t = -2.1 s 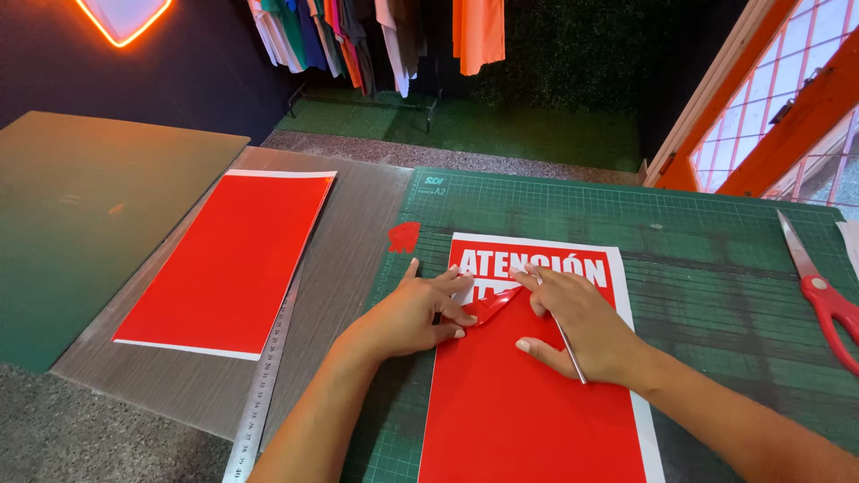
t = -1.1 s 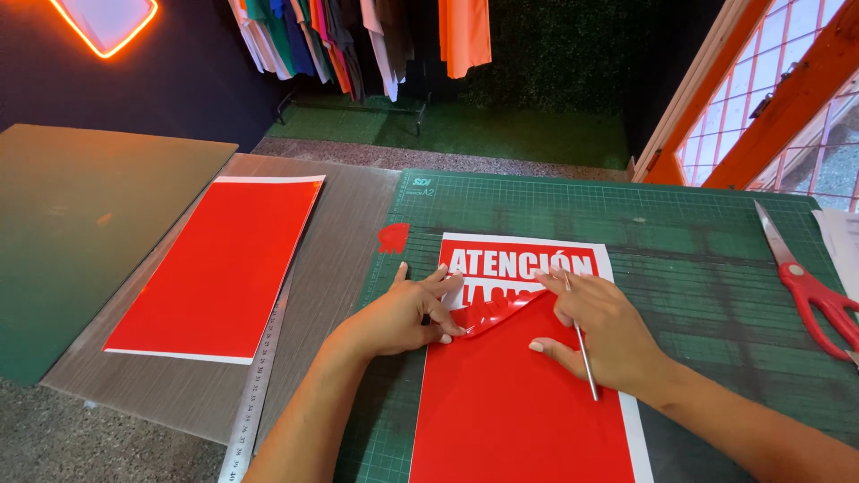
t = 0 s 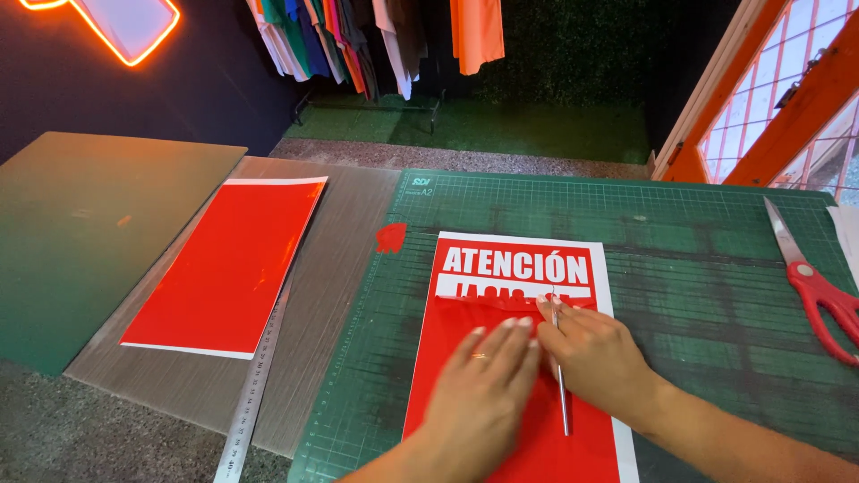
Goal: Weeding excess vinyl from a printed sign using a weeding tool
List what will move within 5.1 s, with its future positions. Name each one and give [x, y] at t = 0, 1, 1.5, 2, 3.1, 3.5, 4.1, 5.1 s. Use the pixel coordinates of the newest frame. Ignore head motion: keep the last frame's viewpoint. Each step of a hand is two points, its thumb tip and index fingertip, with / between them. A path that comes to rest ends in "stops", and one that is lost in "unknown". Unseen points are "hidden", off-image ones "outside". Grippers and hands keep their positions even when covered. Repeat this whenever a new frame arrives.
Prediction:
metal weeding tool: [560, 365] [563, 361] [651, 267] [625, 284] [580, 293] [571, 301] [590, 283] [640, 279]
excess red vinyl strip: [507, 305] [511, 308] [517, 309] [516, 309] [515, 309] [513, 311] [515, 320] [514, 326]
left hand: [514, 392]/[535, 341] [542, 367]/[538, 320] [542, 365]/[537, 322] [549, 365]/[539, 323] [553, 370]/[535, 325] [553, 372]/[538, 327] [551, 378]/[535, 340] [549, 383]/[533, 348]
right hand: [557, 338]/[550, 334] [547, 356]/[541, 309] [637, 233]/[578, 250] [591, 281]/[569, 280] [566, 298]/[547, 290] [567, 310]/[545, 297] [576, 287]/[566, 281] [613, 290]/[604, 286]

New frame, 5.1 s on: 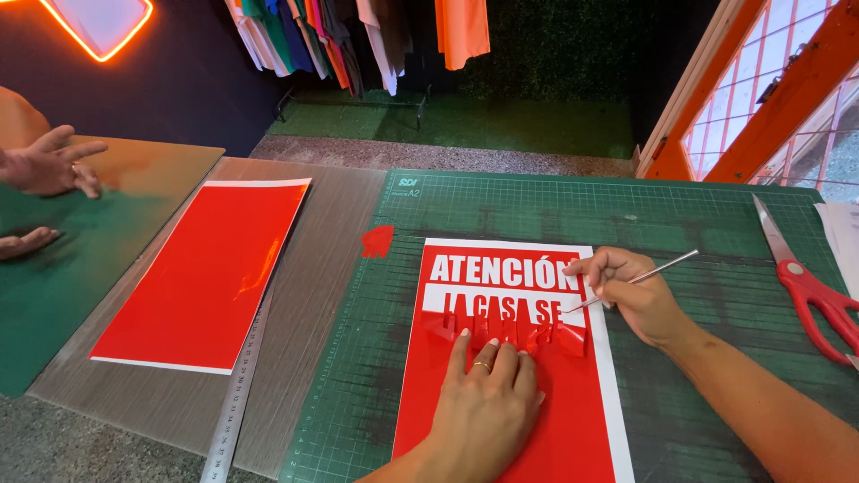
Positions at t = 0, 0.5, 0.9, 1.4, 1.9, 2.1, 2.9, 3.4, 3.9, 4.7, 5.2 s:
metal weeding tool: [631, 280] [632, 281] [634, 284] [636, 284] [616, 284] [596, 291] [596, 292] [593, 271] [524, 252] [521, 257] [514, 271]
left hand: [540, 391]/[523, 355] [589, 444]/[549, 348] [584, 438]/[550, 354] [562, 449]/[535, 371] [551, 446]/[527, 374] [553, 447]/[527, 375] [535, 475]/[529, 377] [530, 460]/[529, 386] stops
right hand: [603, 292]/[594, 288] [598, 287]/[603, 288] [601, 290]/[607, 291] [599, 290]/[608, 292] [579, 292]/[584, 286] [565, 296]/[576, 290] [564, 296]/[578, 293] [567, 276]/[552, 266] [508, 268]/[509, 278] [499, 270]/[498, 280] [494, 281]/[487, 290]

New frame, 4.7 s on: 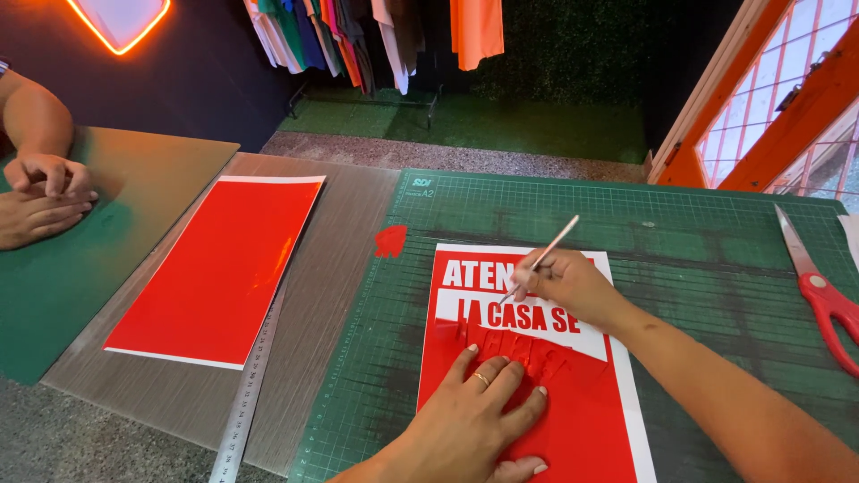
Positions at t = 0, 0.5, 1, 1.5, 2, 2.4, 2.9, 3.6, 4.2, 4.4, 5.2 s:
metal weeding tool: [537, 263] [529, 277] [528, 275] [528, 276] [549, 277] [551, 274] [548, 275] [548, 275] [548, 275] [548, 275] [580, 238]
red and white ATENCIÓN sign sheet: [526, 377] [525, 374] [525, 377] [526, 381] [527, 381] [527, 382] [528, 380] [527, 380] [528, 379] [527, 379] [522, 349]
excess red vinyl strip: [515, 349] [516, 350] [515, 368] [518, 370] [520, 372] [518, 372] [519, 380] [519, 392] [519, 399] [518, 401] [515, 371]
left hand: [548, 467]/[541, 394] [548, 468]/[539, 395] [549, 466]/[548, 412] outside/[550, 395] outside/[550, 399] outside/[548, 404] outside/[547, 414] [542, 440]/[549, 425] [545, 452]/[547, 441] [551, 460]/[547, 447] [559, 473]/[539, 414]
right hand: [515, 275]/[513, 285] [510, 286]/[502, 294] [506, 286]/[498, 296] [506, 287]/[500, 295] [534, 287]/[534, 282] [535, 283]/[528, 270] [534, 286]/[525, 271] [534, 286]/[525, 273] [534, 286]/[525, 274] [533, 286]/[524, 275] [556, 243]/[564, 251]

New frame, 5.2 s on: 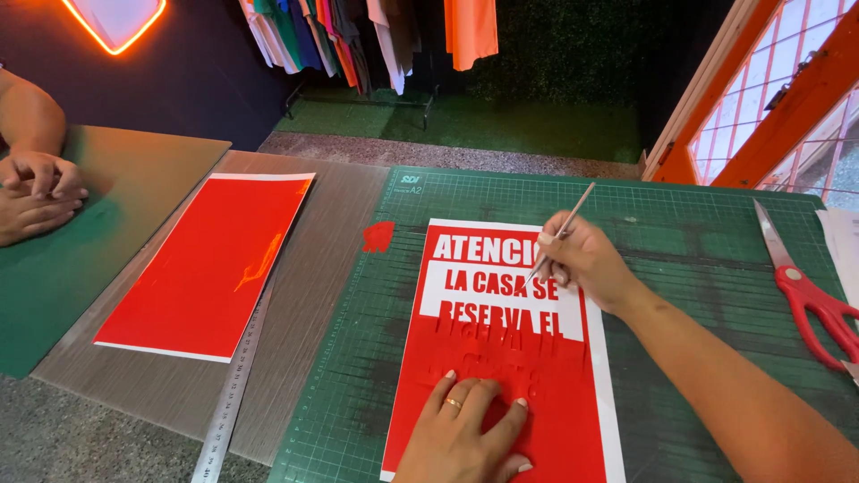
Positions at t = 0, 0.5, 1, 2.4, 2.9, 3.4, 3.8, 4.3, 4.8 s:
metal weeding tool: [561, 232] [539, 256] [522, 265] [495, 288] [500, 280] [501, 286] [509, 284] [523, 255] [527, 266]
right hand: [538, 238]/[546, 245] [520, 251]/[528, 264] [494, 273]/[484, 276] [475, 290]/[467, 304] [482, 286]/[473, 296] [485, 293]/[474, 297] [487, 290]/[477, 300] [511, 245]/[503, 273] [511, 261]/[512, 288]

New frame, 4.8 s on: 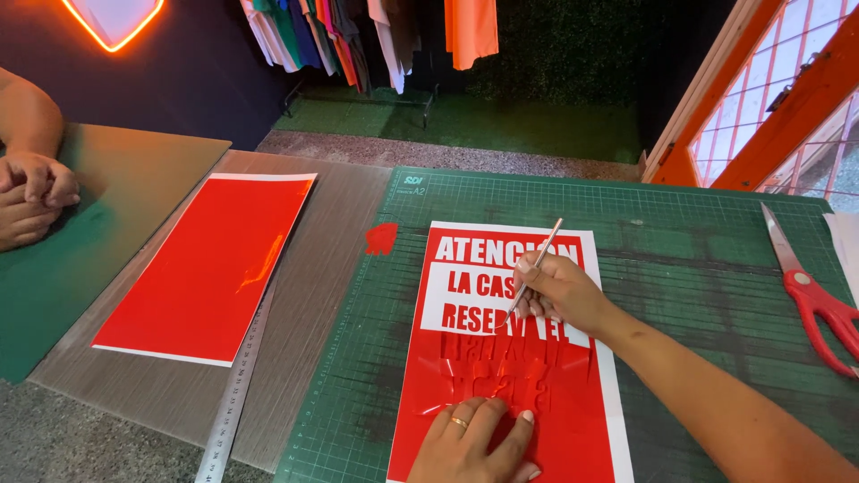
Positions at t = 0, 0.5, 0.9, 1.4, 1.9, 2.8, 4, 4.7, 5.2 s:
metal weeding tool: [533, 270] [532, 268] [533, 264] [539, 256] [541, 258] [542, 255] [609, 289] [600, 286] [604, 272]
excess red vinyl strip: [501, 378] [501, 379] [501, 379] [502, 380] [501, 383] [499, 398] [498, 402] [498, 409] [496, 411]
left hand: [543, 466]/[527, 414] [542, 464]/[524, 413] [545, 464]/[525, 413] [545, 466]/[522, 417] [543, 463]/[518, 426] [534, 457]/[522, 447] [537, 477]/[532, 452] [533, 473]/[531, 462] [523, 468]/[523, 469]
right hand: [517, 264]/[518, 292] [515, 263]/[517, 291] [521, 253]/[522, 281] [528, 245]/[528, 278] [530, 243]/[532, 275] [531, 238]/[534, 269] [599, 281]/[590, 316] [590, 277]/[588, 314] [579, 279]/[578, 303]

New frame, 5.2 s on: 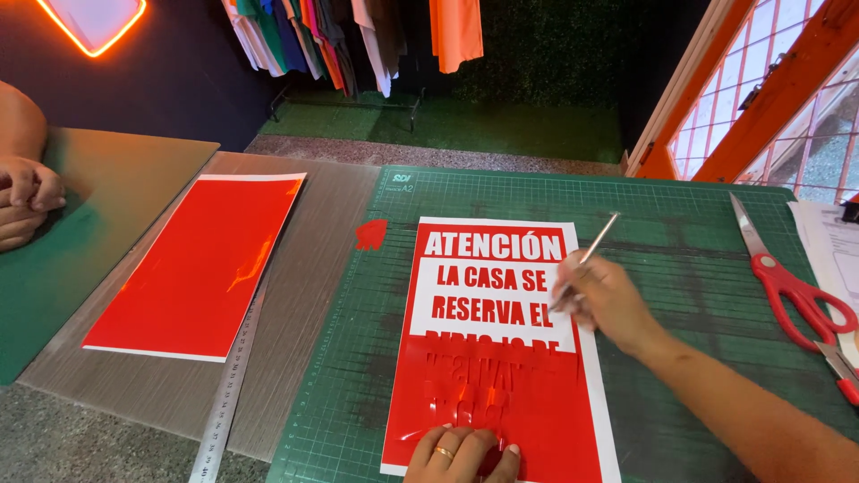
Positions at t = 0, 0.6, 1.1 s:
metal weeding tool: [584, 260] [535, 284] [533, 281]
right hand: [561, 268]/[560, 290] [526, 273]/[522, 302] [523, 272]/[519, 305]

